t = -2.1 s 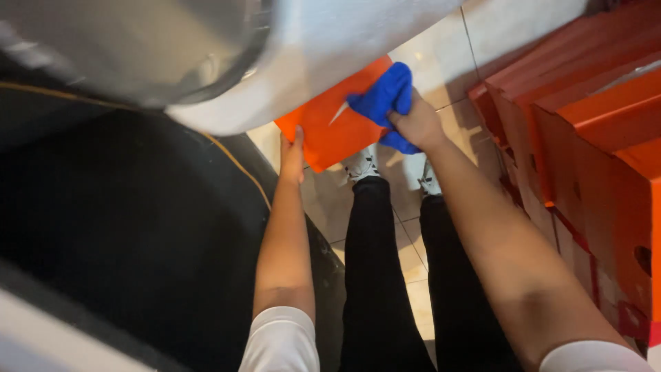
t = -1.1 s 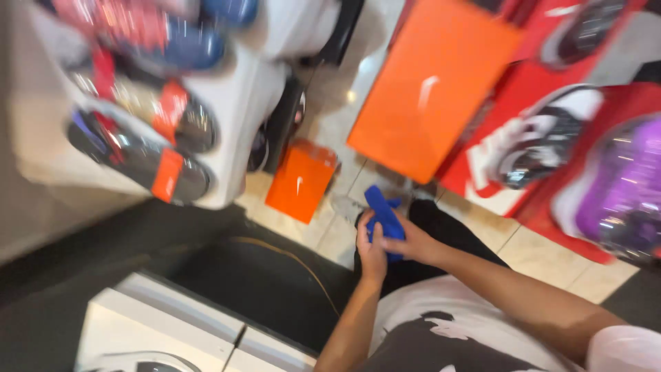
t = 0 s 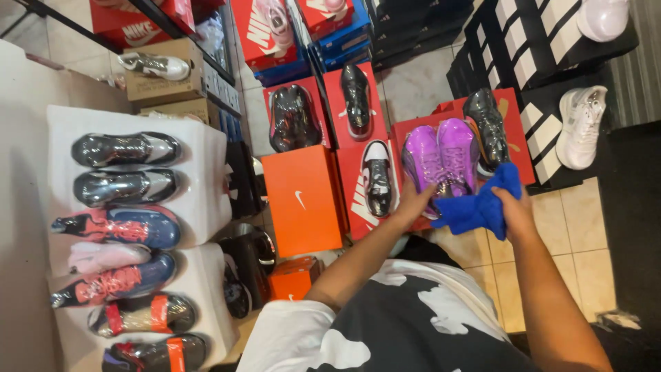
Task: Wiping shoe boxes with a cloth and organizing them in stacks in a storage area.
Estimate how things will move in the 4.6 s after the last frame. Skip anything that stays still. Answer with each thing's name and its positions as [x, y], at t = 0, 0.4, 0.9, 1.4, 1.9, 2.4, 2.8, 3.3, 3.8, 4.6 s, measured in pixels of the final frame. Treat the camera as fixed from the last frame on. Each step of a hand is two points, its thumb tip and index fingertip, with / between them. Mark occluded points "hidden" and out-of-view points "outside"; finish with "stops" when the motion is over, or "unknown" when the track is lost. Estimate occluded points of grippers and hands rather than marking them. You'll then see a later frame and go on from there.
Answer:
blue cloth: [477, 207] [477, 201] [465, 197] [377, 195] [314, 203] [235, 202] [224, 217] [178, 313] [149, 339] [137, 336]
pair of purple sneakers: [440, 163] [439, 162] [419, 154] [330, 169] [267, 192] [270, 193] [181, 260] [122, 356] [119, 357] [105, 362]
left hand: [437, 187]/[420, 175] [442, 180]/[413, 173] [417, 194]/[384, 174] [254, 232]/[266, 196] [208, 249]/[225, 214] [218, 256]/[225, 222] [152, 330]/[150, 309] outside outside outside
right hand: [490, 186]/[503, 179] [473, 178]/[477, 174] [463, 189]/[464, 169] [381, 204]/[374, 188] [311, 208]/[308, 175] [243, 235]/[226, 199] [231, 232]/[217, 195] [187, 327]/[165, 305] [150, 357]/[135, 334] [114, 346]/[113, 330]

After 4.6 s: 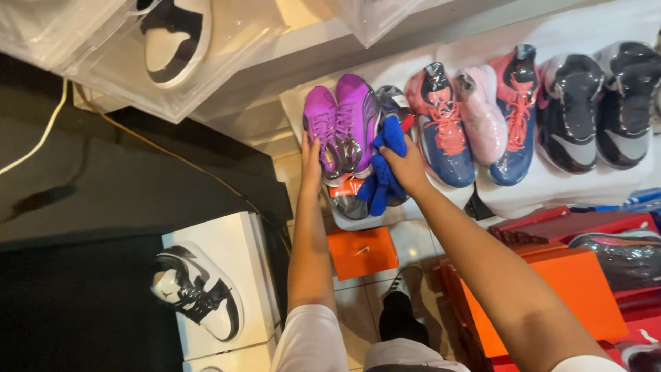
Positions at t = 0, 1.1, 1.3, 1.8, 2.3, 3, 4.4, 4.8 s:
blue cloth: [385, 165] [513, 144] [514, 148] [549, 319] outside outside outside [576, 349]
small pink Nike shoe: [481, 114] [482, 99] [496, 96] [547, 271] outside outside [533, 366] [543, 349]
left hand: [320, 137]/[306, 131] [501, 138]/[482, 127] [505, 139]/[492, 127] [540, 239]/[534, 230] outside outside [513, 333]/[544, 349] [520, 309]/[527, 309]
right hand: [377, 147]/[386, 136] [508, 133]/[519, 125] [500, 146]/[516, 126] [583, 309]/[574, 313] outside outside outside outside/[550, 362]

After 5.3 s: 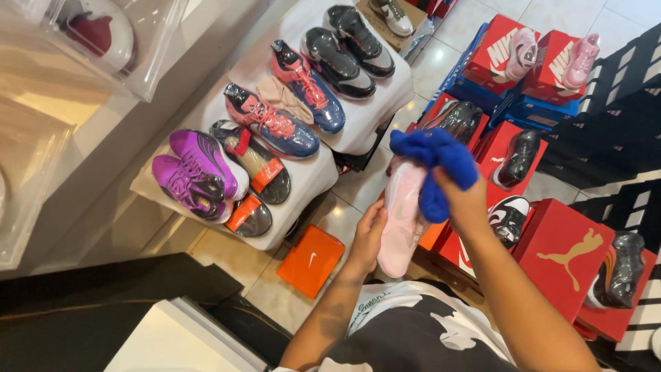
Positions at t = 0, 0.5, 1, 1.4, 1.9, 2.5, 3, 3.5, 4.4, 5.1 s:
blue cloth: [439, 165] [419, 230] [373, 257] [385, 286] [401, 255] [343, 262] [347, 255] [335, 254] [395, 197] [398, 168]
small pink Nike shoe: [401, 217] [385, 214] [365, 207] [334, 229] [358, 250] [310, 240] [308, 248] stops
left hand: [383, 212]/[387, 200] [356, 221]/[367, 189] [349, 234]/[367, 225] [345, 248]/[318, 218] [350, 249]/[362, 236] [319, 266]/[304, 251] [308, 263]/[303, 250] [312, 266]/[302, 255] [382, 211]/[362, 211] [381, 207]/[363, 217]
right hand: [430, 174]/[445, 153] [408, 237]/[421, 212] [373, 269]/[385, 260] [380, 280]/[377, 263] [380, 251]/[375, 257] [334, 263]/[342, 257] [337, 253]/[347, 250] [326, 254]/[335, 248] [400, 219]/[388, 195] [387, 181]/[394, 176]

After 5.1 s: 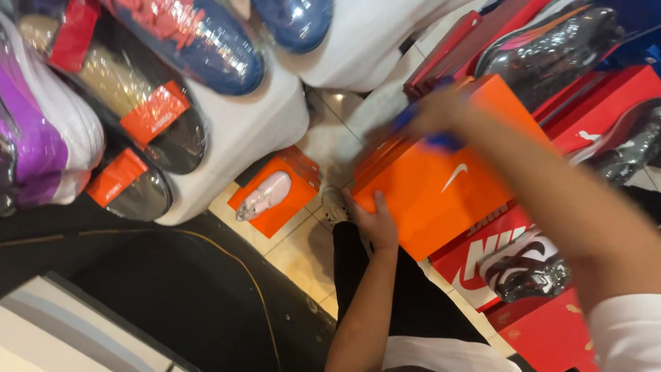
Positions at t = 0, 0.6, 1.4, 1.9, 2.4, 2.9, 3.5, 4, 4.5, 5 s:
blue cloth: [429, 124] [433, 126] [430, 207] [512, 106] [554, 161] [467, 215] [417, 264] [442, 250] [402, 239] [394, 231]
left hand: [379, 190]/[349, 188] [379, 193]/[349, 187] [379, 194]/[352, 187] [382, 195]/[356, 187] [408, 184]/[383, 165] [420, 159]/[394, 148] [420, 159]/[393, 149] [431, 267]/[428, 249] [382, 222]/[372, 205] [371, 218]/[376, 205]
right hand: [403, 146]/[418, 132] [434, 166]/[422, 128] [427, 240]/[415, 205] [500, 106]/[511, 91] [557, 144]/[593, 152] [473, 194]/[487, 195] [414, 254]/[423, 250] [464, 259]/[438, 233] [463, 151]/[493, 105] [465, 148]/[495, 105]

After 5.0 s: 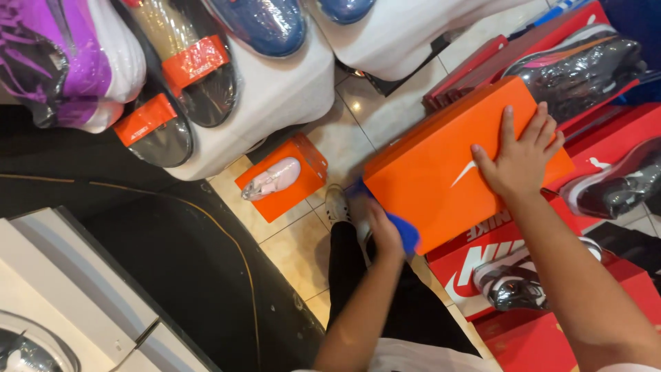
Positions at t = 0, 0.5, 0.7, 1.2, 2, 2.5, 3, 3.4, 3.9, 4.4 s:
blue cloth: [393, 222] [375, 199] [423, 261] [585, 214] [550, 254] [546, 272] [520, 289] [581, 288] [338, 266] [343, 283]
large orange Nike shoe box: [465, 168] [481, 176] [486, 196] [509, 222] [536, 224] [528, 223] [538, 226] [526, 227] [468, 185] [418, 197]
left hand: [373, 205]/[378, 196] [373, 204]/[371, 188] [421, 257]/[429, 242] [589, 238]/[610, 217] [546, 272]/[580, 264] [544, 290]/[566, 282] [516, 309]/[537, 306] [561, 311]/[602, 297] [338, 232]/[335, 228] [351, 248]/[352, 246]
right hand: [475, 146]/[509, 109] [556, 160]/[596, 122] outside outside outside/[656, 269] outside/[655, 265] outside outside [538, 156]/[563, 124] [485, 188]/[493, 167]

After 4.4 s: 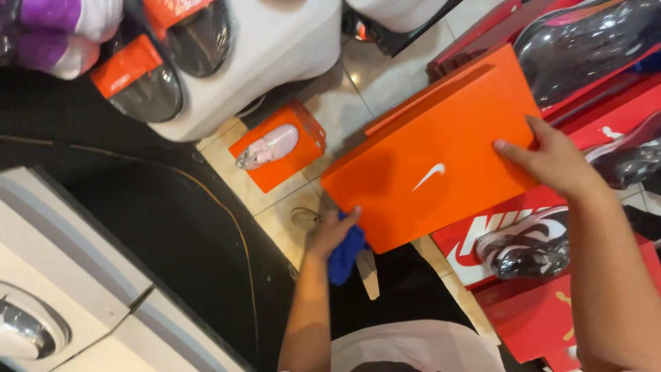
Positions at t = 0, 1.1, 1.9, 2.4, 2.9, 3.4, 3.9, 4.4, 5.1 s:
blue cloth: [346, 248] [284, 230] [286, 218] [277, 219] [304, 210] [430, 192] [420, 132] [482, 70] [491, 170]
large orange Nike shoe box: [429, 160] [308, 191] [308, 184] stops
large orange Nike shoe box: [413, 103] [413, 103] [413, 103] [413, 103] [413, 103] [413, 103] [413, 103] [413, 103] [398, 165]
left hand: [355, 213]/[356, 212] [281, 202]/[281, 209] [279, 194]/[279, 198] [280, 200]/[272, 197] [297, 202]/[294, 201] [360, 156]/[344, 147] [379, 138]/[356, 135] [377, 137]/[366, 136] [308, 165]/[319, 162]
right hand: [503, 149]/[511, 127] [334, 177]/[340, 166] [336, 171]/[336, 160] [333, 171]/[343, 158] [326, 205]/[325, 195] [415, 213]/[441, 187] [389, 144]/[387, 119] [445, 71]/[457, 49] [502, 145]/[532, 109]

